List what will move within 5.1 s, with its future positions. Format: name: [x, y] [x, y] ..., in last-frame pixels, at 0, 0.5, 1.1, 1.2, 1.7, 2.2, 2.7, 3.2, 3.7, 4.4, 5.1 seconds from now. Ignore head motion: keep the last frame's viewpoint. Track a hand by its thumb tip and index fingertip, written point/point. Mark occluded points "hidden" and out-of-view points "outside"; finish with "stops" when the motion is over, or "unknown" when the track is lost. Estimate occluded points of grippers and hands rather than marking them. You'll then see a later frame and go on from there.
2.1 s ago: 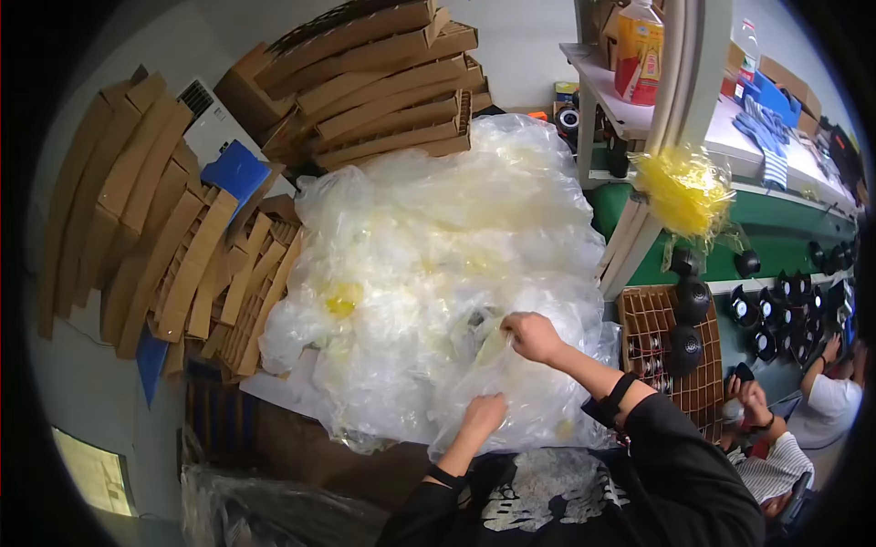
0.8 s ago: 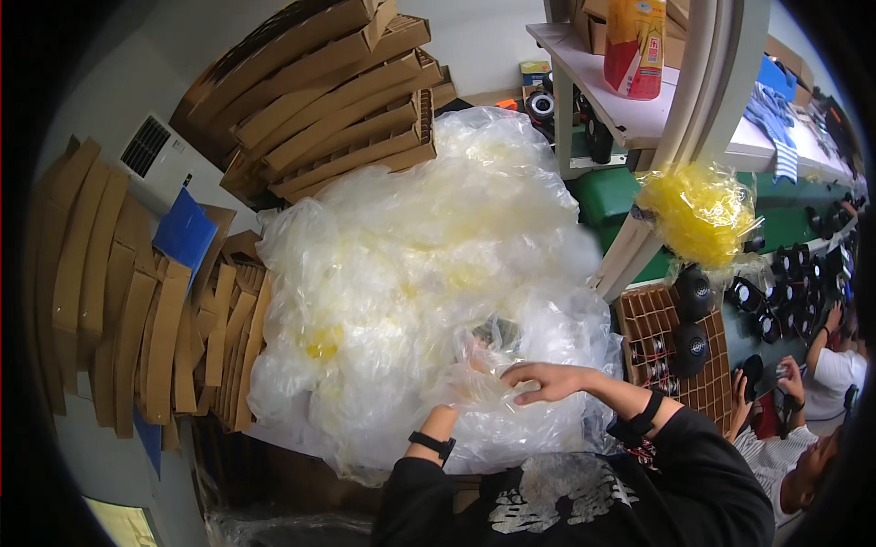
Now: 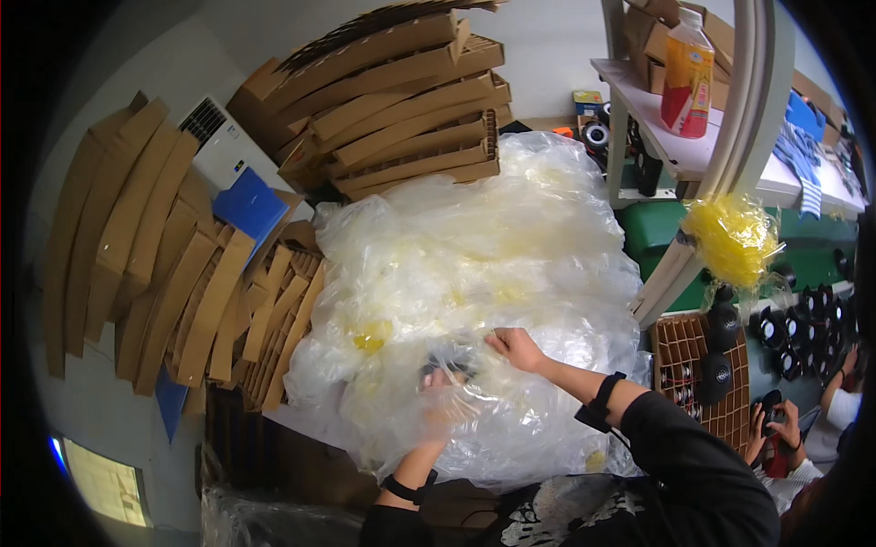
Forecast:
clear plastic bag: [527, 403] [507, 387] [541, 368] stops
black plastic half shell with logo: [448, 372] [420, 428] [456, 436] [476, 434] [524, 427] [543, 426] [565, 398] [514, 388] [537, 420] [564, 467] [583, 354]
black plastic half shell: hidden [456, 411] [489, 417] [504, 415] [541, 407] [558, 409] [578, 386] [530, 380] [550, 400] [640, 397] [703, 391]
strip of clear yellowish tape: hidden hidden [484, 426] [503, 424] [572, 425] [598, 431] [593, 410] [666, 441] [732, 245] hidden hidden
left hand: [467, 391]/[463, 376] [458, 464]/[415, 444] [500, 479]/[448, 453] [520, 473]/[467, 452] [562, 462]/[520, 455] [571, 461]/[540, 452] [549, 417]/[565, 397] [516, 392]/[508, 385] [520, 449]/[517, 413] [516, 419]/[552, 443] [567, 351]/[583, 338]
right hand: [485, 341]/[495, 347] [538, 280]/[537, 294] [507, 475]/[538, 455] [519, 470]/[544, 452] [586, 463]/[587, 447] [598, 458]/[607, 448] [586, 440]/[594, 435] [682, 430]/[675, 441] [715, 265]/[735, 258] [678, 410]/[646, 373] [727, 390]/[706, 385]

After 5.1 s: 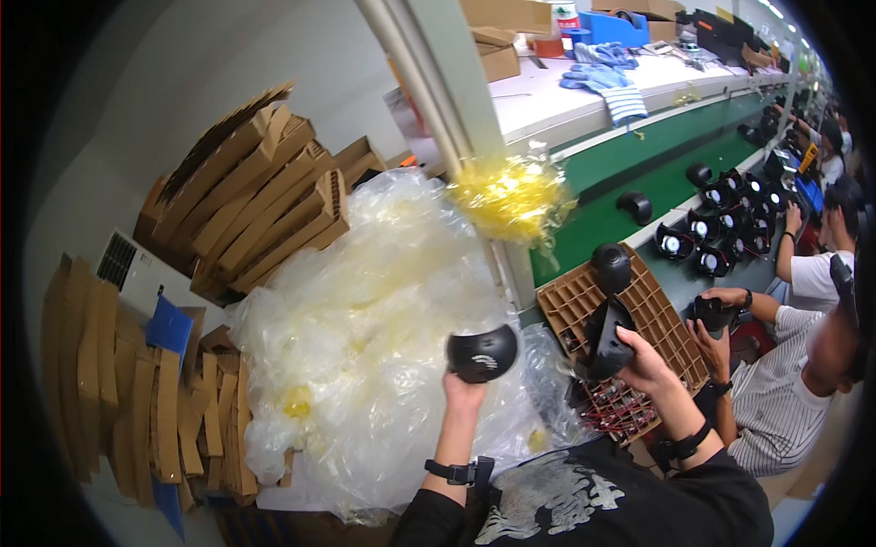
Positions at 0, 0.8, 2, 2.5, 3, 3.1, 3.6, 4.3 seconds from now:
clear plastic bag: [431, 410] [431, 410] [431, 410] [431, 410] [433, 426] [422, 433] [374, 418] [348, 380]
black plastic half shell with logo: [482, 353] hidden hidden [575, 225] stops
black plastic half shell: [608, 338] [601, 313] [591, 348] stops
left hand: [457, 357]/[466, 340] [569, 291]/[566, 285] [557, 195]/[546, 152] [438, 384]/[422, 356] [421, 499]/[384, 509] [421, 491]/[390, 497] [375, 443]/[361, 438] [359, 398]/[353, 390]
right hand: [619, 328]/[594, 334] [620, 290]/[602, 296] [564, 235]/[587, 248] [525, 379]/[533, 351] [532, 409]/[536, 374] [529, 398]/[533, 372] [388, 378]/[387, 383] [349, 381]/[340, 353]

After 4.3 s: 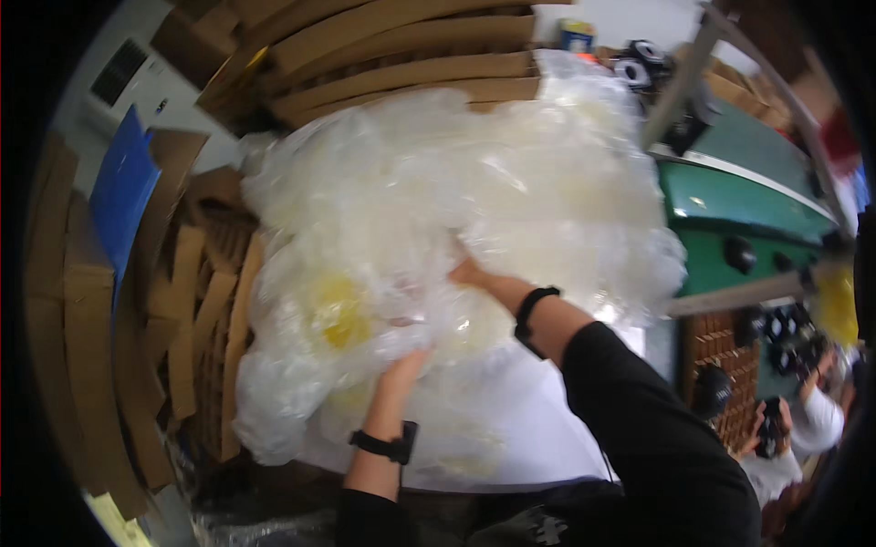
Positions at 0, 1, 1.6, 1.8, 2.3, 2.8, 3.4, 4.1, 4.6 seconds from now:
clear plastic bag: [424, 301] [433, 392] stops
left hand: [441, 340]/[430, 321] [421, 512]/[395, 478] outside outside outside outside outside outside outside

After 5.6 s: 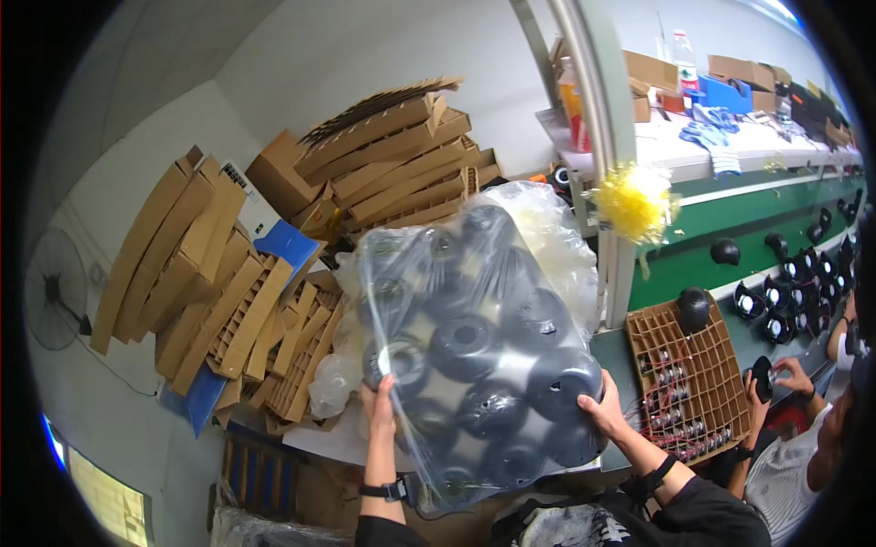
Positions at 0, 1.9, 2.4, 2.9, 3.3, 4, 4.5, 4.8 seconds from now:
black plastic half shell with grille: hidden hidden [471, 477] [471, 477] [471, 477] [471, 477] [481, 493] [482, 490]
black round plastic shell: hidden [538, 411] [538, 411] [538, 411] [538, 428] [538, 439] stops
left hand: [389, 377]/[380, 371] [491, 467]/[485, 463] [470, 492]/[471, 486] [452, 504]/[453, 500] [451, 507]/[453, 501] [449, 516]/[451, 501] [465, 524]/[462, 510] [472, 507]/[467, 497]
right hand: [578, 399]/[586, 372] [557, 450]/[564, 440] [587, 468]/[577, 460] [617, 487]/[618, 482] [555, 474]/[548, 451] stops

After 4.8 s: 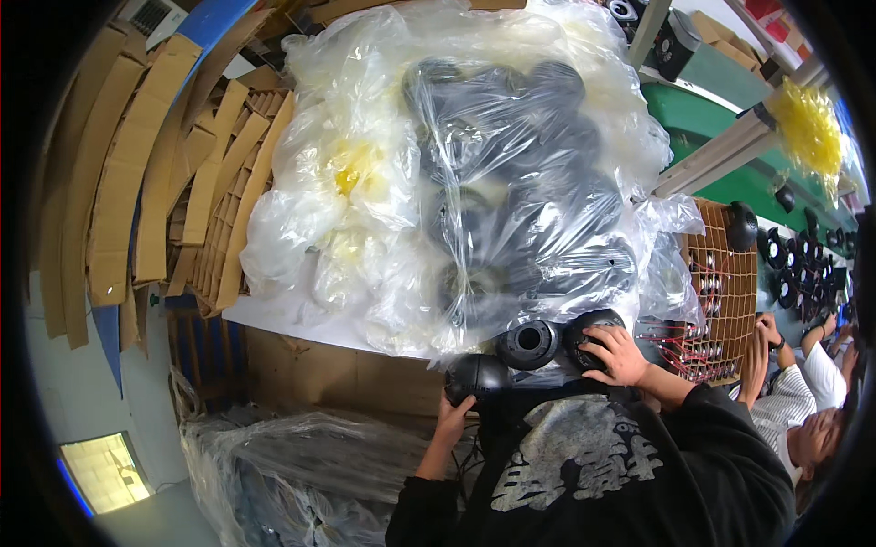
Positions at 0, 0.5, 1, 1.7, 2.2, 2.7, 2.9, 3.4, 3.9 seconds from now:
black plastic half shell with logo: [471, 379] [451, 395] [624, 353] [686, 354] [678, 328] [656, 321] [659, 319] [646, 307] [657, 307]
black plastic half shell with grille: [486, 376] [477, 405] [649, 358] [702, 343] [692, 301] [673, 297] [676, 297] [665, 285] [671, 269]
strip of clear yellowish tape: hidden hidden hidden hidden hidden [703, 321] [702, 326] [674, 351] [697, 382]
left hand: [473, 397]/[463, 380] [454, 406]/[431, 368] [623, 377]/[573, 304] [649, 320]/[664, 310] [698, 351]/[661, 307] [683, 350]/[649, 312] [684, 348]/[650, 306] [668, 285]/[644, 248] [661, 251]/[659, 239]
right hand: [586, 374]/[584, 345] [571, 408]/[561, 367] [645, 413]/[658, 321] [695, 401]/[713, 400] [707, 356]/[719, 341] [702, 338]/[708, 338] [703, 335]/[710, 336] [677, 368]/[690, 364] [691, 420]/[708, 412]

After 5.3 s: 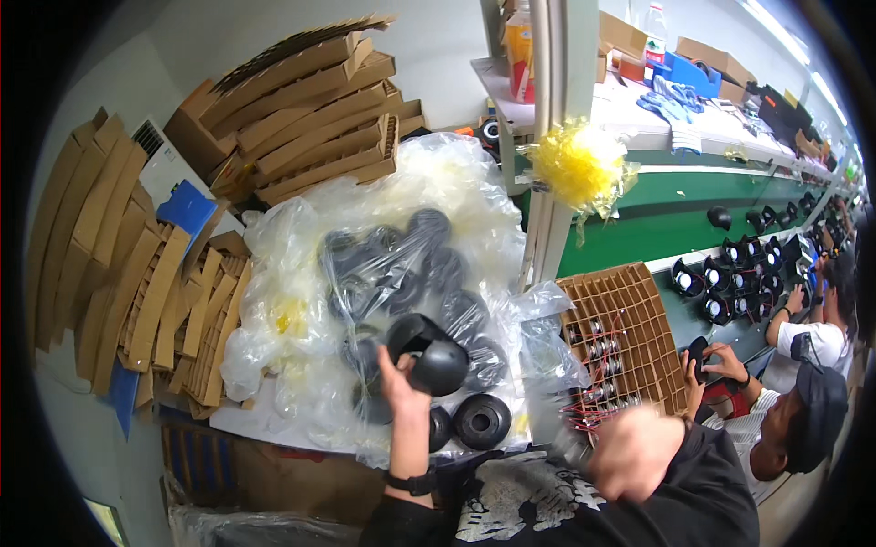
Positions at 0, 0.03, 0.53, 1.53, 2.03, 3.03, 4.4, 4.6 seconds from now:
black plastic half shell with logo: [411, 339] [410, 341] [456, 411] [541, 429] [470, 425] [426, 385] hidden hidden
black plastic half shell with grille: [441, 366] [439, 370] [458, 383] [597, 332] [635, 344] stops
strip of clear yellowish tape: [572, 444] [596, 405] [614, 152] hidden hidden hidden hidden hidden
left hand: [389, 343]/[407, 349] [381, 347]/[398, 349] [430, 394]/[420, 361] [531, 423]/[522, 437] [430, 377]/[439, 401] [383, 369]/[395, 380] [453, 426]/[424, 405] [431, 427]/[412, 415]
right hand: [587, 454]/[601, 453] [609, 414]/[621, 415] [613, 151]/[640, 156] [614, 330]/[600, 319] [616, 350]/[644, 316] [600, 169]/[637, 135] [641, 237]/[644, 237] [598, 266]/[598, 262]

